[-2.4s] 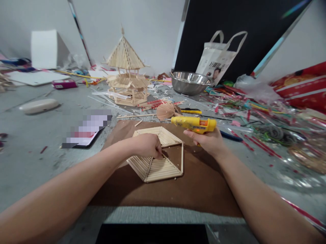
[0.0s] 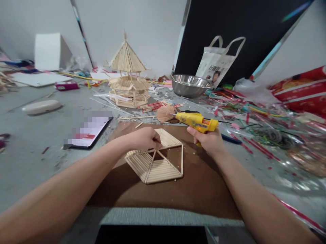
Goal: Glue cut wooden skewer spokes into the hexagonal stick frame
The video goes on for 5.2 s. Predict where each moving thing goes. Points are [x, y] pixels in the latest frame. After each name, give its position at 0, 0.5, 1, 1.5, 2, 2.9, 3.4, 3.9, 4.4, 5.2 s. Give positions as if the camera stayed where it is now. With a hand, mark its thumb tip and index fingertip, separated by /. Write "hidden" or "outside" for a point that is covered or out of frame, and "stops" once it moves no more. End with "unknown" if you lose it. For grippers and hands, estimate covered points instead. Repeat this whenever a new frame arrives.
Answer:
yellow hot glue gun: [197, 122] [190, 118] [187, 118] [183, 121] stops
short cut wooden skewer piece: [159, 144] hidden hidden hidden hidden hidden [162, 128] hidden hidden [165, 149]
left hand: [160, 147]/[159, 149] [145, 124]/[144, 125] [139, 122]/[135, 124] [138, 125]/[136, 127] [144, 124]/[150, 125] [169, 124]/[169, 121] [160, 132]/[160, 134] [159, 150]/[156, 153] [165, 146]/[161, 149] [163, 153]/[162, 155]
right hand: [189, 129]/[191, 132] [192, 127]/[192, 121] [189, 127]/[187, 121] [183, 129]/[186, 123] [189, 128]/[188, 126] [197, 126]/[194, 127] [200, 125]/[198, 126] [198, 126]/[196, 128] [180, 140]/[175, 133] [174, 147]/[172, 148]

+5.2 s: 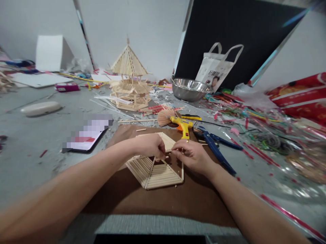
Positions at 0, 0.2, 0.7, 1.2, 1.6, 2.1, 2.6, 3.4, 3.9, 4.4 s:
short cut wooden skewer piece: [166, 155] [165, 158] [160, 162] [136, 127] stops
short cut wooden skewer piece: [141, 130] [141, 130] [141, 130] [141, 130] [142, 129] [164, 158] [163, 162] [162, 163] [163, 162] [164, 144]
left hand: [164, 158]/[162, 159] [163, 160]/[162, 160] [163, 161]/[161, 161] [138, 124]/[138, 124] [142, 130]/[139, 131] [165, 159]/[159, 158] [164, 163]/[160, 163] [163, 162]/[161, 163] [163, 163]/[161, 164] [165, 147]/[163, 149]
right hand: [175, 152]/[173, 153] [176, 150]/[174, 150] [177, 149]/[174, 149] [179, 147]/[177, 148] [180, 146]/[178, 147] [181, 144]/[179, 146] [181, 144]/[180, 146] [181, 144]/[179, 147] [182, 144]/[179, 147] [210, 130]/[211, 132]

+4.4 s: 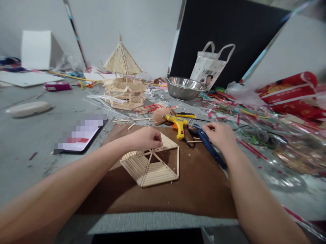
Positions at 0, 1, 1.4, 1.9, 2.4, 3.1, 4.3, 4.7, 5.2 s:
dark blue cutting pliers: [206, 138] [202, 129] [200, 123] [205, 126] [195, 129] [182, 136] stops
short cut wooden skewer piece: [159, 142] [165, 123] [166, 122] [172, 125] [167, 125] [170, 134] stops
left hand: [160, 145]/[159, 147] [164, 126]/[161, 132] [167, 126]/[167, 133] [172, 128]/[171, 136] [168, 129]/[165, 134] [167, 138]/[165, 139] [169, 141]/[167, 142] [171, 141]/[167, 143] [169, 139]/[164, 143]

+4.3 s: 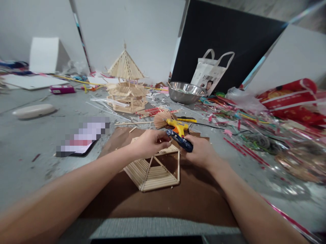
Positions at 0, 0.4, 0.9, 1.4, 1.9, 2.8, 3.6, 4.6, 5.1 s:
dark blue cutting pliers: [182, 141] [181, 141] [181, 140] [189, 132] [186, 134] [185, 136] [185, 136] [185, 138] [182, 141]
short cut wooden skewer piece: [170, 139] [169, 140] [168, 138] [160, 151] [159, 162] [158, 164] [158, 163] [162, 140] [171, 140]
left hand: [170, 145]/[168, 146] [172, 145]/[167, 147] [170, 143]/[164, 147] [162, 153]/[158, 155] [157, 164]/[154, 163] [159, 167]/[154, 165] [160, 166]/[156, 164] [166, 146]/[165, 147] [171, 144]/[168, 142]
right hand: [184, 149]/[183, 145] [184, 151]/[183, 147] [182, 148]/[183, 145] [188, 139]/[190, 134] [186, 141]/[188, 134] [185, 142]/[187, 136] [185, 142]/[187, 136] [185, 144]/[184, 134] [182, 148]/[180, 136]

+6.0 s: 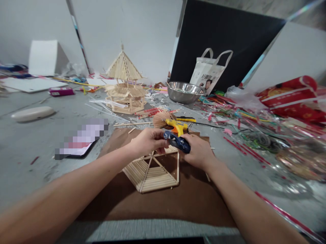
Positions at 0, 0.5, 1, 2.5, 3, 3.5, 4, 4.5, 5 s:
dark blue cutting pliers: [179, 142] [179, 142] [179, 142] [180, 138] [180, 138] [180, 138] [184, 135] [207, 131] [208, 137]
short cut wooden skewer piece: [167, 141] [167, 141] [166, 141] [156, 164] stops
left hand: [168, 145]/[169, 145] [169, 144]/[166, 148] [170, 143]/[166, 147] [156, 166]/[153, 166] stops
right hand: [179, 149]/[179, 140] [181, 150]/[180, 143] [180, 149]/[181, 145] [182, 144]/[185, 140] [182, 143]/[185, 139] [182, 144]/[185, 140] [183, 140]/[187, 133] [200, 132]/[215, 133] [182, 133]/[184, 133]

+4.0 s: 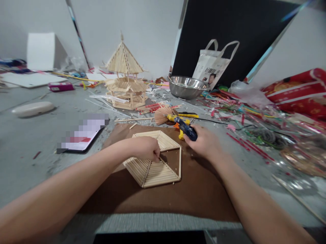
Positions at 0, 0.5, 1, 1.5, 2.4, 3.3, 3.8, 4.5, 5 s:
yellow hot glue gun: [180, 122] [180, 122] [180, 123] [174, 124] [191, 132] [187, 139] [189, 139] [195, 130] [195, 130]
dark blue cutting pliers: [187, 130] [211, 126] [213, 132] stops
short cut wooden skewer piece: [158, 159] [158, 160] [158, 160] [158, 158] [156, 121] [158, 121] [159, 121] [163, 124] [163, 124]
left hand: [158, 162]/[155, 161] [159, 162]/[156, 162] [158, 161]/[156, 161] [159, 162]/[155, 162] [158, 121]/[154, 125] [160, 120]/[154, 125] [160, 120]/[154, 125] [163, 125]/[162, 130] [164, 126]/[162, 130]
right hand: [185, 136]/[189, 129] [203, 127]/[218, 129] [185, 129]/[187, 129] [184, 129]/[182, 124] [184, 139]/[183, 133] [180, 145]/[182, 143] [180, 145]/[184, 143] [186, 135]/[184, 140] unknown

